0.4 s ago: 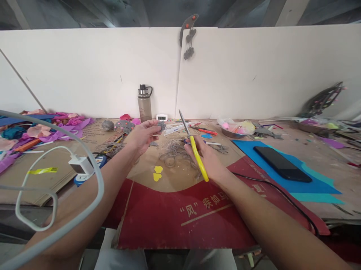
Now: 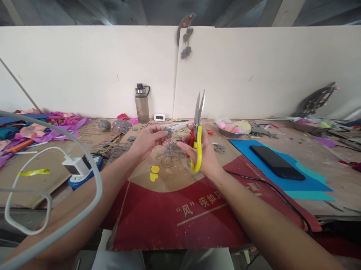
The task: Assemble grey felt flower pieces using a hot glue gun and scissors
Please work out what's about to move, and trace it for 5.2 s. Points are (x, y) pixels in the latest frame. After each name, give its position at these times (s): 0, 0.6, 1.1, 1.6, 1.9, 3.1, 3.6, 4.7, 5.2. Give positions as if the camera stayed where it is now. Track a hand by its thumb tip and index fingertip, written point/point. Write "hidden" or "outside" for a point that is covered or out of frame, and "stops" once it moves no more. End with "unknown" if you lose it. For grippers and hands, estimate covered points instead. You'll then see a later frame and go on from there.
yellow and red handled scissors: (197, 130) (199, 132) (184, 141) (182, 142) (182, 142) (184, 142) (184, 142) (183, 144) (182, 145)
small grey felt flower piece: (168, 133) (175, 141) (160, 126) (158, 127) (159, 127) (158, 127) (160, 127) (155, 125) (155, 126)
left hand: (170, 132)/(166, 133) (176, 139)/(170, 140) (162, 126)/(157, 126) (161, 127)/(156, 126) (161, 127)/(157, 126) (161, 126)/(158, 126) (162, 128)/(159, 128) (156, 128)/(157, 126) (156, 129)/(158, 128)
right hand: (179, 144)/(190, 130) (185, 140)/(191, 131) (188, 150)/(183, 138) (187, 147)/(183, 138) (188, 147)/(184, 138) (189, 148)/(185, 139) (191, 150)/(186, 140) (190, 152)/(184, 141) (188, 151)/(183, 143)

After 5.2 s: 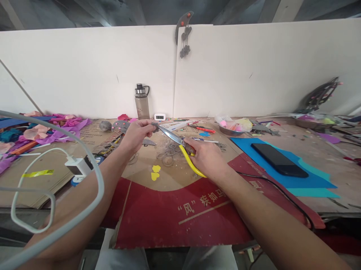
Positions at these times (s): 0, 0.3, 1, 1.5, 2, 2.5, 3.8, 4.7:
yellow and red handled scissors: (183, 144) (183, 145) (184, 141) (185, 141) (185, 141) (184, 142) (185, 141) (201, 128)
small grey felt flower piece: (155, 125) (155, 126) (158, 123) (158, 125) (157, 126) (158, 126) (158, 124) (173, 136)
left hand: (156, 128)/(158, 128) (157, 129)/(158, 128) (159, 124)/(159, 121) (157, 121)/(159, 122) (159, 121)/(161, 124) (159, 121)/(160, 125) (159, 123)/(160, 121) (175, 137)/(173, 133)
right hand: (189, 150)/(184, 142) (190, 151)/(184, 145) (187, 149)/(182, 139) (191, 145)/(187, 138) (191, 147)/(186, 139) (190, 148)/(186, 140) (187, 147)/(183, 139) (186, 137)/(194, 129)

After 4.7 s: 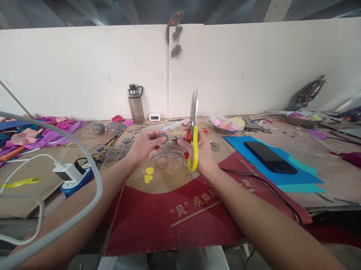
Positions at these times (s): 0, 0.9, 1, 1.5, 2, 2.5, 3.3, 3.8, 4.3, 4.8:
yellow and red handled scissors: (193, 130) (180, 139) (178, 139) (179, 139) (192, 131) (177, 143) (178, 144) (178, 143) (180, 142) (177, 147)
small grey felt flower piece: (165, 138) (167, 146) (168, 146) (171, 145) (169, 144) (149, 127) (148, 124) (149, 125) (149, 127) (148, 124)
left hand: (168, 139)/(166, 134) (170, 154)/(173, 141) (171, 153)/(174, 140) (174, 148)/(172, 138) (170, 146)/(169, 140) (153, 128)/(149, 127) (151, 130)/(152, 124) (151, 130)/(152, 124) (152, 132)/(150, 130) (152, 129)/(149, 128)
right hand: (178, 139)/(186, 131) (174, 147)/(175, 132) (176, 148)/(175, 134) (179, 149)/(177, 135) (181, 140)/(185, 131) (182, 150)/(175, 141) (182, 150)/(178, 141) (184, 151)/(179, 142) (185, 149)/(180, 140) (171, 155)/(170, 155)

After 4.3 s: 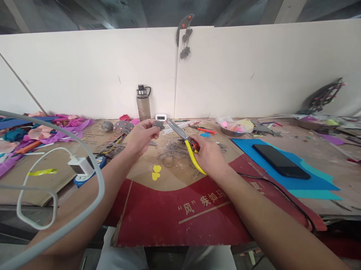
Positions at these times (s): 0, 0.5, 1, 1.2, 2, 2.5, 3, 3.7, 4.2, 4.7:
right hand: (192, 149)/(187, 139) (179, 153)/(178, 153) (178, 154)/(178, 154) (177, 154)/(179, 154) (178, 153)/(178, 153) (177, 154)/(178, 154) (178, 153)/(179, 154) (182, 151)/(181, 150) (191, 146)/(186, 137) (192, 146)/(187, 137)

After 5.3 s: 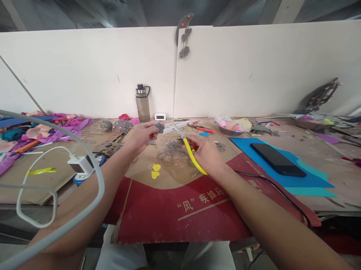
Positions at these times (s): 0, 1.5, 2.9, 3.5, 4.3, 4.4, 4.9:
left hand: (161, 130)/(161, 129) (163, 129)/(165, 127) (162, 131)/(165, 129) (163, 131)/(164, 131) (160, 126)/(160, 123) (157, 125)/(160, 123) (159, 125)/(161, 118)

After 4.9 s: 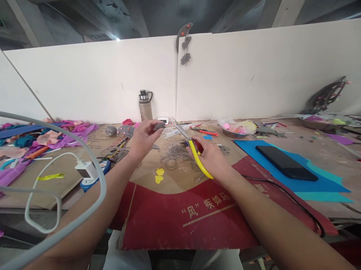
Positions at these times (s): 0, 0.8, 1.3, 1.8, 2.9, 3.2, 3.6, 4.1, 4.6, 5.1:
yellow and red handled scissors: (191, 143) (195, 140) (195, 133) (203, 133) (186, 147) (185, 148) (185, 148) (185, 148) (189, 144) (203, 134)
small grey felt flower piece: (160, 126) (169, 136) (179, 146) (183, 143) (159, 129) (159, 129) (158, 129) (158, 131) (156, 129) (173, 139)
left hand: (162, 129)/(164, 123) (174, 140)/(174, 141) (188, 153)/(182, 156) (183, 142)/(179, 144) (161, 130)/(155, 130) (161, 131)/(155, 131) (161, 131)/(154, 130) (160, 132)/(153, 132) (158, 130)/(152, 129) (176, 138)/(172, 140)
right hand: (189, 148)/(189, 141) (186, 144)/(189, 140) (182, 145)/(188, 134) (187, 139)/(193, 132) (191, 154)/(184, 147) (192, 153)/(186, 146) (191, 153)/(186, 148) (193, 155)/(186, 151) (187, 149)/(186, 150) (186, 146)/(195, 135)

